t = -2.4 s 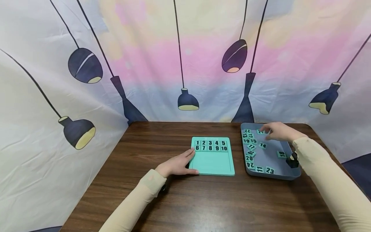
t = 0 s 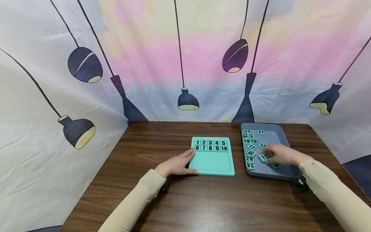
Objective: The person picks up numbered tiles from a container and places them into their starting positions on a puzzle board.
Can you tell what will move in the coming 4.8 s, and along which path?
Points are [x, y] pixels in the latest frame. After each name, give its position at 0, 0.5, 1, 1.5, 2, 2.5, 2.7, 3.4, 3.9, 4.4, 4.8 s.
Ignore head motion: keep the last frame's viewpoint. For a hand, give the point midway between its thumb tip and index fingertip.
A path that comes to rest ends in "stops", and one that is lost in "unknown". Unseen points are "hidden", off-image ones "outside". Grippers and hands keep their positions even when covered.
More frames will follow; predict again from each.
teal number tile 11: [263, 158] [256, 145] [230, 139] [208, 148] [203, 155] [201, 154] [200, 153] [197, 153] stops
right hand: [258, 159] [249, 146] [225, 141] [203, 149] [197, 157] [194, 156] [192, 155] [190, 155] [199, 153] [222, 142] [246, 138]

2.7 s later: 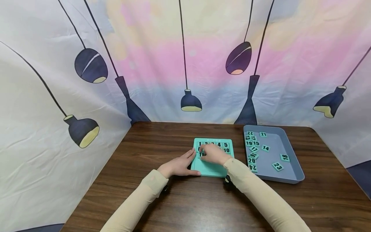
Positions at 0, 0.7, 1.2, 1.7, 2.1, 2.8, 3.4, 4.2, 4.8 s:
right hand: [195, 156] [192, 156] [201, 154] [224, 144] [249, 139] [268, 149] [255, 144] [248, 139] [249, 138]

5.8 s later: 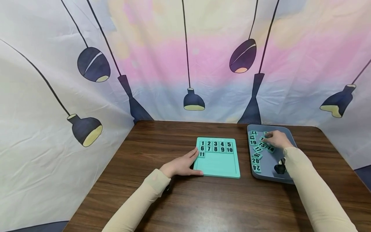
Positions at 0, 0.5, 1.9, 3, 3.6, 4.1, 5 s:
teal number tile 12: [264, 139] [262, 139] [260, 137] [216, 150] [209, 156] stops
right hand: [261, 138] [262, 140] [258, 137] [214, 150] [206, 156] [204, 156] [239, 132]

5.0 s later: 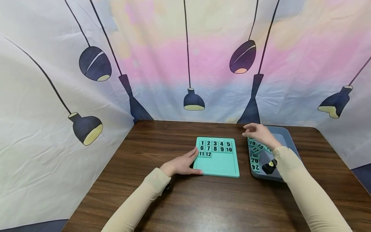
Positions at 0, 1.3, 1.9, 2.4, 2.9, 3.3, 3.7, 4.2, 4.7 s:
teal number tile 13: hidden [253, 136] [254, 139] [256, 139] [256, 135] [246, 135] [233, 144] [225, 158] [221, 161]
right hand: [238, 131] [248, 137] [251, 141] [254, 142] [253, 139] [243, 135] [229, 145] [221, 159] [217, 162]

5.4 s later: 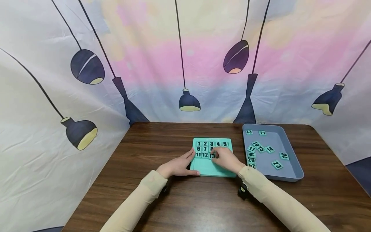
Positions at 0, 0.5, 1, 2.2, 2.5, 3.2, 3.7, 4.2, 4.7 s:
teal number tile 14: [270, 150] [270, 150] [270, 150] [270, 150] [270, 150] [270, 151] [270, 145] [253, 140] [232, 145]
right hand: [206, 158] [206, 157] [220, 150] [264, 147] [266, 150] [266, 151] [266, 145] [248, 140] [228, 146]

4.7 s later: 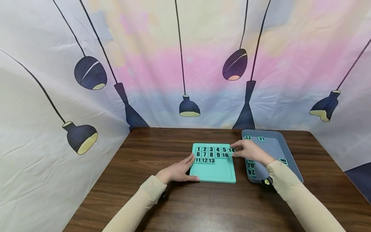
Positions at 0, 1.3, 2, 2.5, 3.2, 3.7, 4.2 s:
teal number tile 14: [231, 150] [219, 160] stops
right hand: [227, 151] [213, 163] [217, 155] [244, 141] [255, 155] [259, 154] [260, 153]

